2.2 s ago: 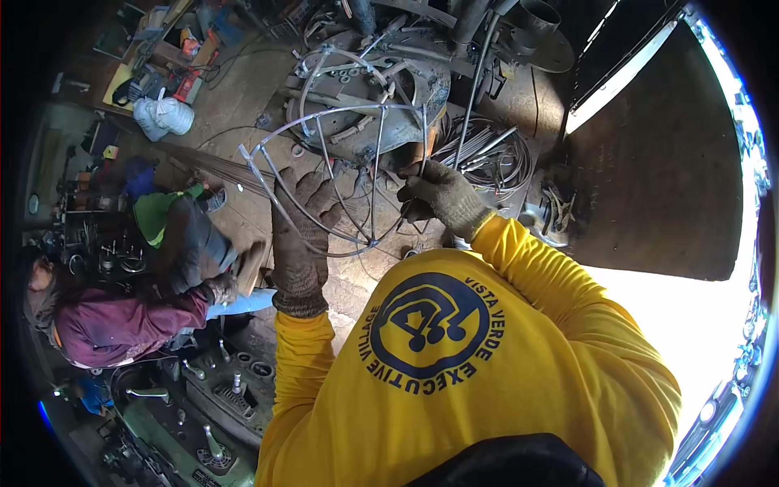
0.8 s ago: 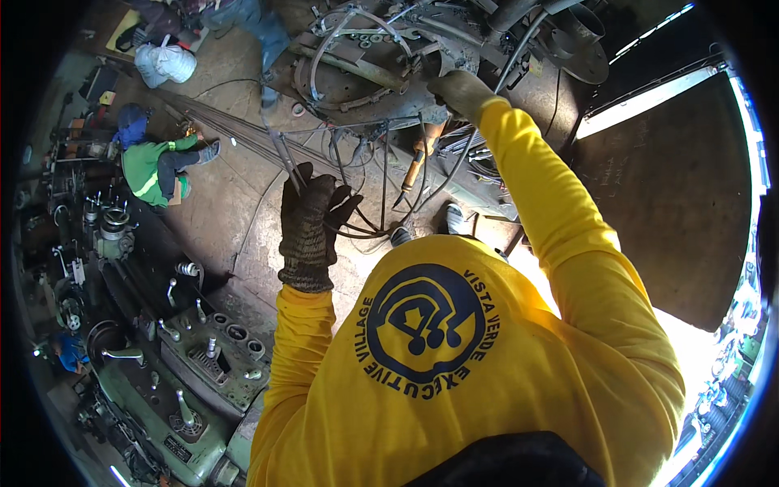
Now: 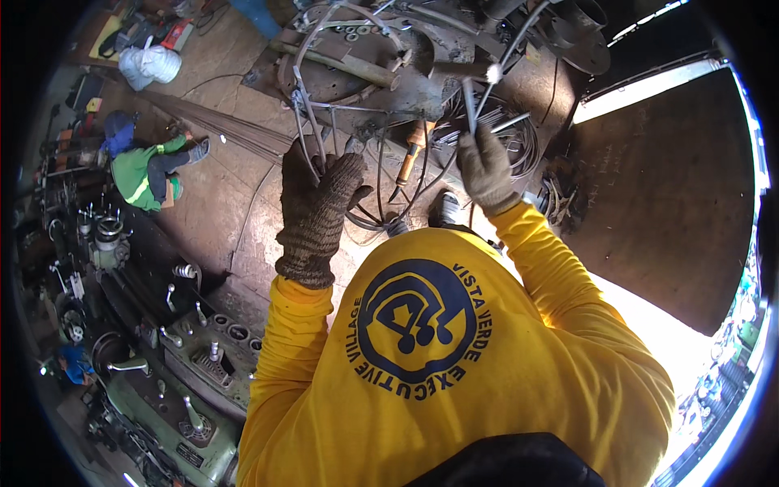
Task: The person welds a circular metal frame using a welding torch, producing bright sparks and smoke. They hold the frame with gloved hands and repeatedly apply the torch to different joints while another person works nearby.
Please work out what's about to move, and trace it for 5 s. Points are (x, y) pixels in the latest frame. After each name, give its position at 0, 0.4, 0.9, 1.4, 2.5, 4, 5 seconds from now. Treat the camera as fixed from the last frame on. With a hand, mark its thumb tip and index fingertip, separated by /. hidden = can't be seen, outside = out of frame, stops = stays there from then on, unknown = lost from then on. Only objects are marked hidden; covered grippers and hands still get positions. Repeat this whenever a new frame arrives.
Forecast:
curved welded metal rod frame: (363, 152) (372, 147) (368, 149) (366, 150) (365, 148) (367, 164) (380, 144)
metal chipping hammer: (467, 88) (424, 114) (417, 112) (410, 113) (406, 110) (365, 118) (492, 149)
left hand: (352, 164)/(321, 140) (368, 154)/(327, 134) (362, 156)/(328, 145) (357, 155)/(326, 146) (352, 159)/(325, 142) (349, 175)/(343, 154) (311, 161)/(351, 154)
right hand: (458, 137)/(452, 128) (436, 162)/(435, 154) (434, 157)/(436, 143) (431, 156)/(434, 142) (429, 152)/(431, 137) (399, 150)/(402, 139) (497, 187)/(490, 183)

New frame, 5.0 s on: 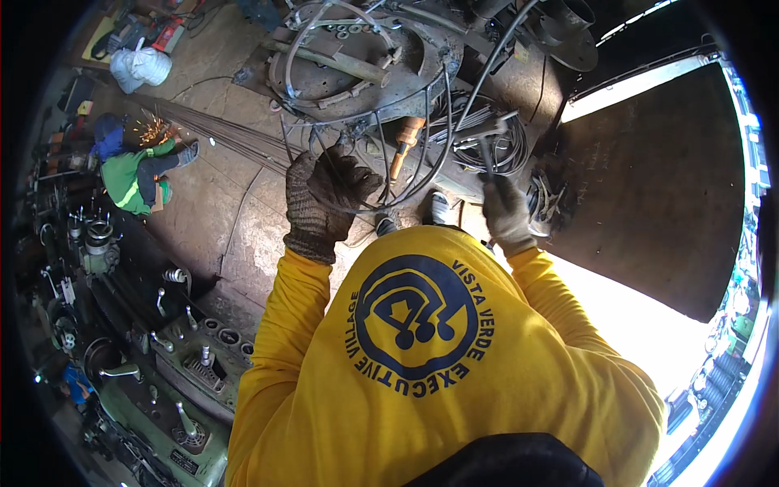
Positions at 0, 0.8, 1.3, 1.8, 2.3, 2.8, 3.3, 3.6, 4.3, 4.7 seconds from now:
curved welded metal rod frame: (371, 140) (359, 122) (351, 120) (353, 120) (355, 122) (355, 151) (354, 152) (361, 160) (351, 162) (355, 165)
metal chipping hammer: (483, 144) (416, 145) (400, 115) (404, 114) (404, 113) (493, 118) (464, 105) (374, 161) (475, 35) (423, 10)
left hand: (302, 156)/(342, 149) (285, 144)/(334, 143) (274, 144)/(331, 145) (280, 144)/(338, 144) (278, 146)/(338, 144) (268, 156)/(313, 134) (307, 156)/(304, 125) (316, 176)/(308, 132) (295, 188)/(291, 133) (312, 195)/(302, 140)
right hand: (487, 184)/(481, 180) (425, 176)/(426, 165) (413, 151)/(416, 142) (416, 153)/(420, 138) (416, 153)/(421, 140) (480, 155)/(472, 155) (461, 156)/(460, 134) (425, 175)/(418, 136) (473, 66)/(467, 73) (415, 28)/(406, 31)

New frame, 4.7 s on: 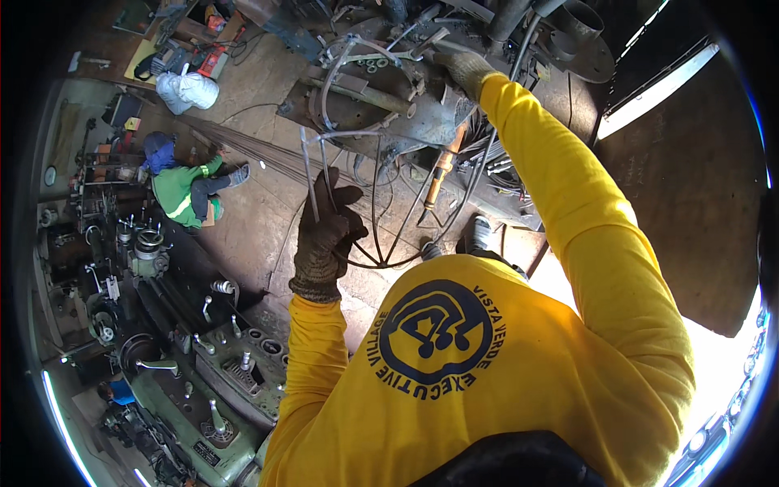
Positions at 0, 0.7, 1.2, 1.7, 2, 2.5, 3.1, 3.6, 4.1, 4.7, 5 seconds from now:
curved welded metal rod frame: (380, 195) (388, 194) (376, 189) (385, 179) (392, 168) (400, 168) (435, 162) (435, 164) (423, 169) (428, 173) (432, 173)
welding electrode holder with cable: hidden outside outside hidden hidden hidden hidden hidden (572, 201) (481, 162) (474, 159)
left hand: (341, 221)/(334, 173) (323, 189)/(331, 175) (350, 180)/(333, 146) (380, 197)/(323, 152) (344, 160)/(324, 136) (337, 154)/(343, 151) (374, 143)/(384, 140) (381, 135)/(393, 137) (371, 129)/(391, 134) (381, 143)/(389, 140) (387, 138)/(392, 139)
right hand: (432, 60)/(425, 64) (476, 175)/(456, 176) (435, 205)/(417, 198) (443, 204)/(419, 209) (443, 195)/(423, 218) (495, 157)/(492, 172) outside outside (543, 217)/(555, 201) (485, 192)/(497, 174) (480, 186)/(491, 171)

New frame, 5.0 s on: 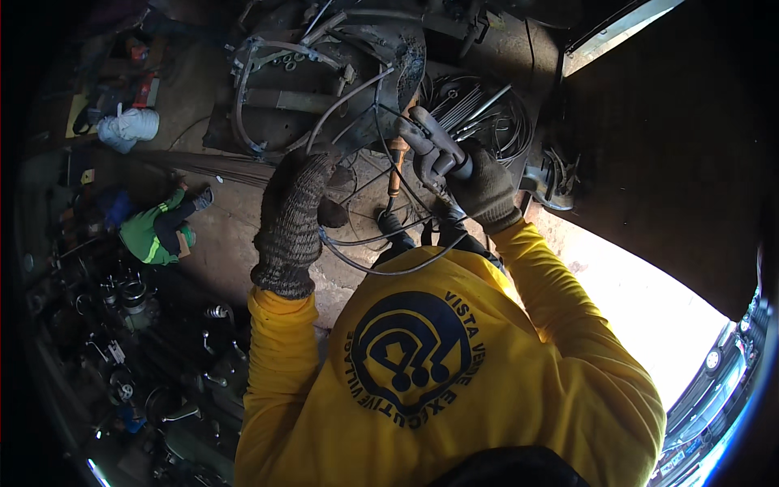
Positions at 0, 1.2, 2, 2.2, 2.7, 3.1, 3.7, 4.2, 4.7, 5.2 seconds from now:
welding electrode holder with cable: (433, 146) (427, 139) (419, 145) (435, 129) (435, 141) (430, 139) (429, 141) (425, 134) (432, 133) (425, 133)
left hand: (318, 159)/(329, 149) (323, 168)/(329, 149) (320, 153)/(329, 143) (321, 165)/(326, 145) (316, 162)/(324, 144) (318, 150)/(332, 145) (326, 165)/(325, 144) (320, 159)/(328, 146) (303, 147)/(323, 141) (304, 142)/(324, 141)
right hand: (446, 171)/(456, 151) (440, 170)/(451, 146) (438, 168)/(449, 142) (439, 167)/(440, 151) (445, 169)/(456, 142) (441, 168)/(453, 148) (441, 169)/(437, 151) (439, 167)/(449, 142) (440, 166)/(453, 143) (433, 165)/(446, 141)

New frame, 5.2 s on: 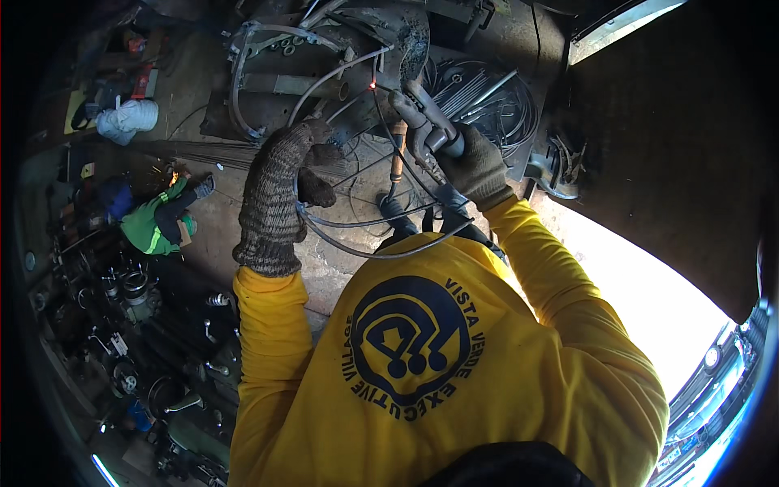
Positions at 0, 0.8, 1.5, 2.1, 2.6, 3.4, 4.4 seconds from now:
left hand: (299, 130)/(321, 127) (296, 134)/(307, 121) (304, 129)/(322, 123) (295, 144)/(306, 125) (289, 148)/(292, 120) (293, 133)/(309, 129) (285, 136)/(293, 117)

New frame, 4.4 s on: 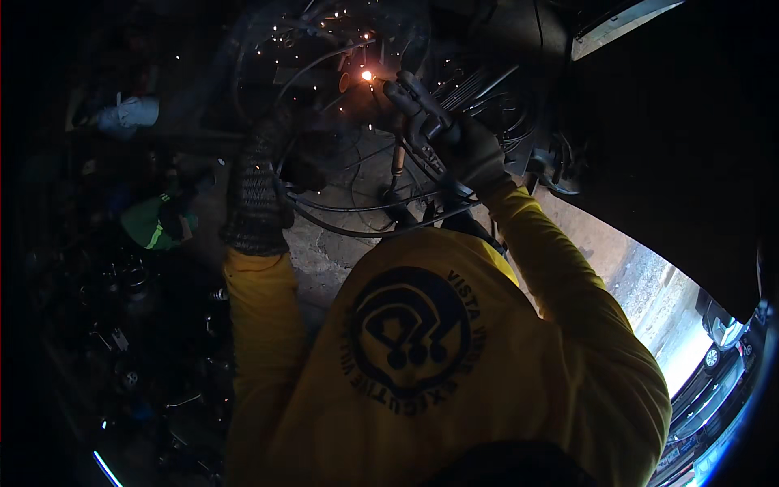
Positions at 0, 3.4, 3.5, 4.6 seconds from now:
curved welded metal rod frame: (365, 149) (378, 151) (379, 151) (386, 133)
welding electrode holder with cable: (419, 110) (464, 103) (466, 103) (446, 118)
left hand: (277, 136)/(286, 116) (296, 122)/(322, 121) (298, 122)/(323, 122) (352, 151)/(336, 115)
right hand: (433, 137)/(444, 117) (463, 137)/(475, 119) (464, 138)/(476, 121) (457, 157)/(468, 126)

